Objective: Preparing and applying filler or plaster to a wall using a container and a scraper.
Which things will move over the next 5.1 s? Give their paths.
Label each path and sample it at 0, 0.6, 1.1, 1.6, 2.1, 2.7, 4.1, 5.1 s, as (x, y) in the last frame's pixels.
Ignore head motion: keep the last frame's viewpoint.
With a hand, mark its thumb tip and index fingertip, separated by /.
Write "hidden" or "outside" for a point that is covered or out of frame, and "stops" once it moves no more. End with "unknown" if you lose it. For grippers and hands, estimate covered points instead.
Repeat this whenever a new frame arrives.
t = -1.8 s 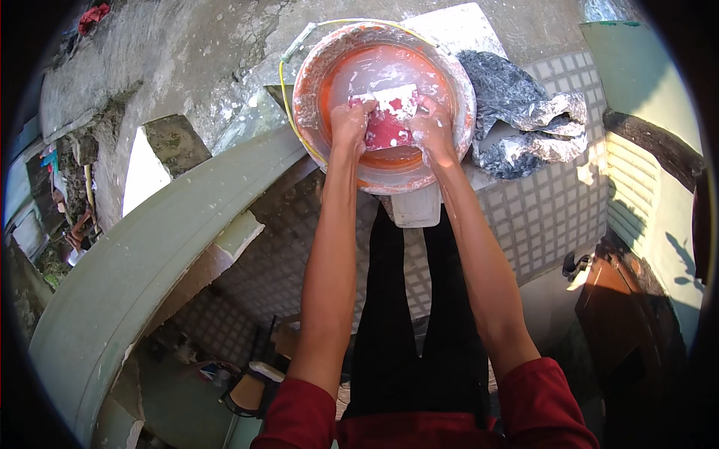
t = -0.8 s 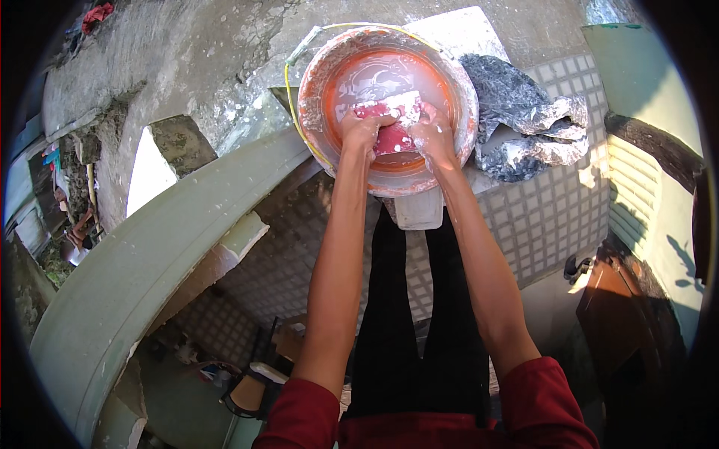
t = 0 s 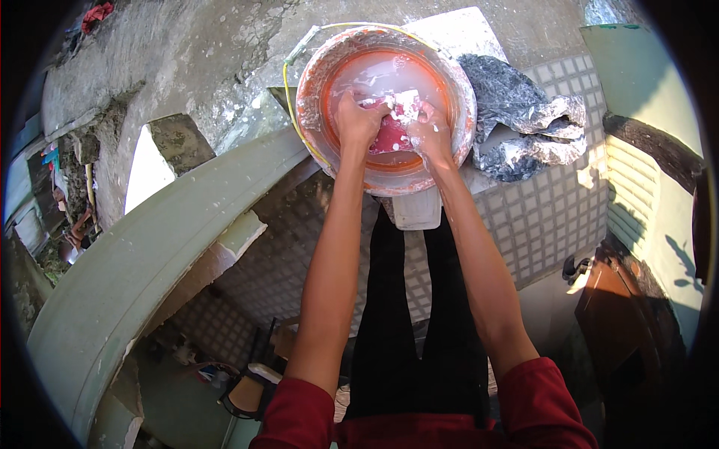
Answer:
red plastic scraper: (390, 122) (384, 130) (383, 141) (379, 141) (381, 146) (378, 143) (390, 124) (387, 127)
left hand: (384, 105)/(365, 94) (385, 112)/(371, 115) (378, 114)/(376, 115) (371, 119)/(367, 116) (374, 115)/(372, 112) (370, 124)/(366, 119) (367, 111)/(369, 113) (378, 111)/(369, 115)
right hand: (406, 125)/(404, 105) (401, 127)/(395, 108) (399, 133)/(391, 114) (394, 134)/(387, 116) (394, 136)/(385, 120) (395, 134)/(385, 118) (408, 116)/(409, 99) (404, 120)/(402, 103)

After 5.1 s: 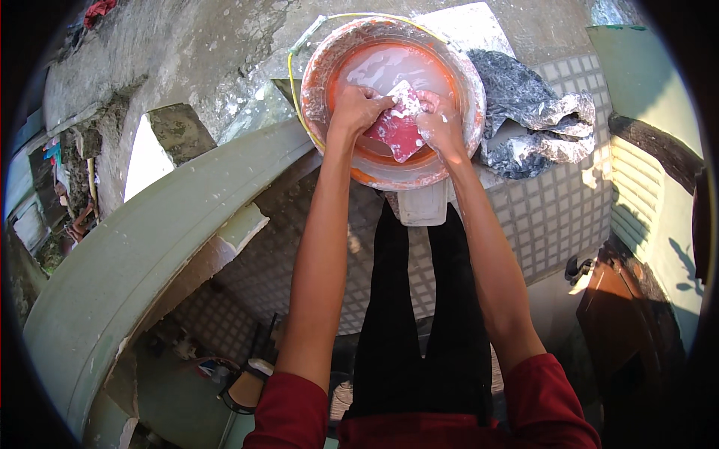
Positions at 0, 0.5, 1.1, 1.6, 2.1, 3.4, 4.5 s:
left hand: (388, 105)/(378, 108) (401, 91)/(392, 96) (382, 107)/(354, 93) (394, 106)/(367, 93) (389, 102)/(370, 90) (395, 104)/(375, 88) (374, 89)/(375, 96)
right hand: (414, 114)/(412, 97) (410, 109)/(412, 99) (409, 97)/(404, 96) (417, 94)/(416, 95) (409, 102)/(414, 88) (420, 90)/(415, 90) (412, 89)/(424, 83)

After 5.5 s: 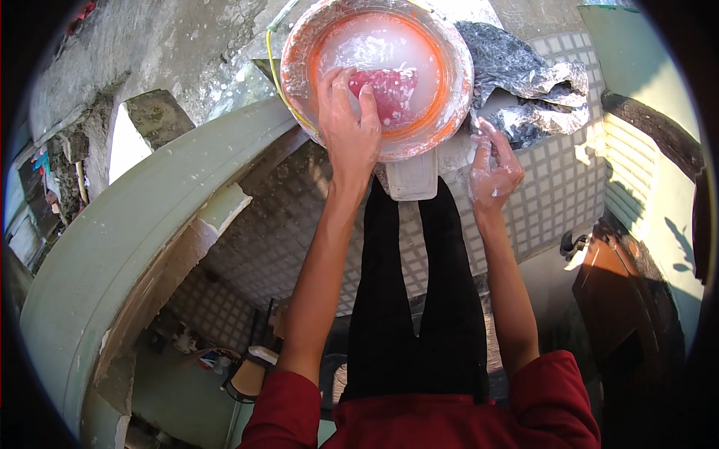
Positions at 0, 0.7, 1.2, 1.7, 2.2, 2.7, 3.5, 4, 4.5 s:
white rectangular plastic container: (411, 174) (429, 175) (453, 154) (376, 72) (379, 78) (377, 82) (382, 83) (389, 92) (380, 100)
left hand: (367, 89)/(352, 74) (411, 192)/(400, 178) (425, 179)/(416, 176) (359, 75)/(341, 80) (362, 76)/(344, 73) (352, 62)/(352, 79) (348, 55)/(356, 76) (351, 67)/(368, 76) (347, 72)/(358, 84)
right hand: (477, 139)/(482, 118) (461, 165)/(462, 162) (501, 132)/(506, 123) (401, 50)/(408, 46) (403, 63)/(407, 50) (392, 81)/(383, 53) (369, 76)/(373, 76) (379, 114)/(381, 104) (390, 131)/(387, 123)

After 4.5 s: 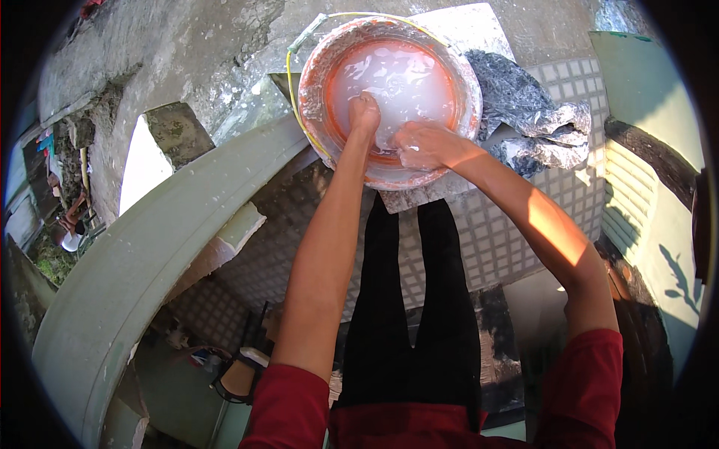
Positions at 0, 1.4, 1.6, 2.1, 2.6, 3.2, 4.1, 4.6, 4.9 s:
white rectangular plastic container: (392, 123) (396, 127) (389, 124) (392, 124) (400, 113) (396, 115) (384, 86) (405, 89) (365, 97)
left hand: (362, 92)/(371, 104) (368, 98)/(373, 107) (364, 101)/(368, 108) (364, 100)/(368, 108) (357, 83)/(374, 102) (343, 87)/(362, 98) (400, 107)/(361, 81) (419, 102)/(393, 78) (373, 91)/(338, 80)
right hand: (399, 156)/(396, 147) (393, 125)/(399, 124) (389, 134)/(395, 136) (395, 140)/(408, 149) (381, 93)/(389, 101) (377, 118)/(383, 117) (420, 99)/(420, 89) (422, 106)/(423, 104) (415, 107)/(422, 82)

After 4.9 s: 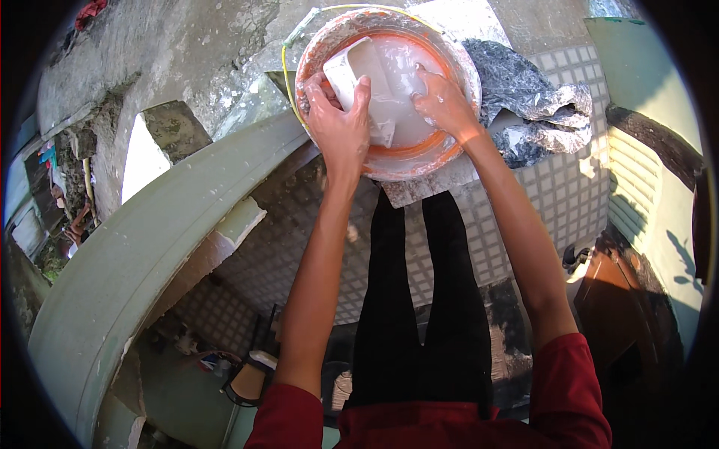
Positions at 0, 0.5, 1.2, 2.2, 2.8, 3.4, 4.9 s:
white rectangular plastic container: (362, 90) (369, 88) (377, 93) (378, 84) (396, 94) (402, 109) (389, 105)
left hand: (368, 83)/(334, 74) (343, 95)/(327, 89) (355, 106)/(345, 91) (360, 99)/(353, 76) (375, 107)/(369, 87) (378, 115)/(376, 99) (401, 108)/(388, 92)
right hand: (413, 98)/(418, 74) (414, 105)/(406, 97) (405, 92)/(421, 91) (407, 93)/(412, 91) (408, 86)/(406, 86) (402, 73)/(400, 72) (411, 88)/(415, 57)

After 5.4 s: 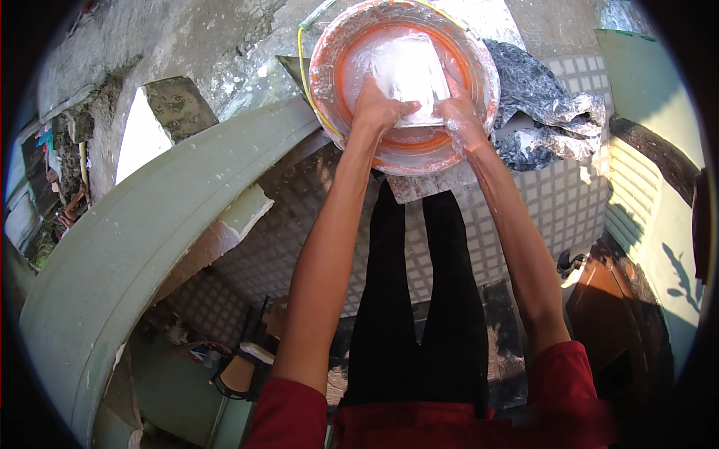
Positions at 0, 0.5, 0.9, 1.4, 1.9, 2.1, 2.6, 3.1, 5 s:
white rectangular plastic container: (409, 80) (418, 81) (408, 80) (412, 82) (412, 82) (408, 82) (398, 72) (396, 70) (404, 81)
left hand: (418, 108)/(384, 81) (421, 118)/(410, 103) (407, 112)/(394, 110) (411, 104)/(396, 107) (408, 96)/(396, 101) (399, 92)/(394, 97) (397, 98)/(391, 100) (388, 104)/(381, 98) (375, 71)/(399, 84)
right hand: (437, 107)/(436, 62) (439, 104)/(433, 79) (436, 105)/(426, 75) (441, 102)/(427, 74) (443, 101)/(433, 72) (439, 103)/(433, 69) (433, 89)/(429, 65) (433, 95)/(429, 74) (408, 108)/(410, 104)

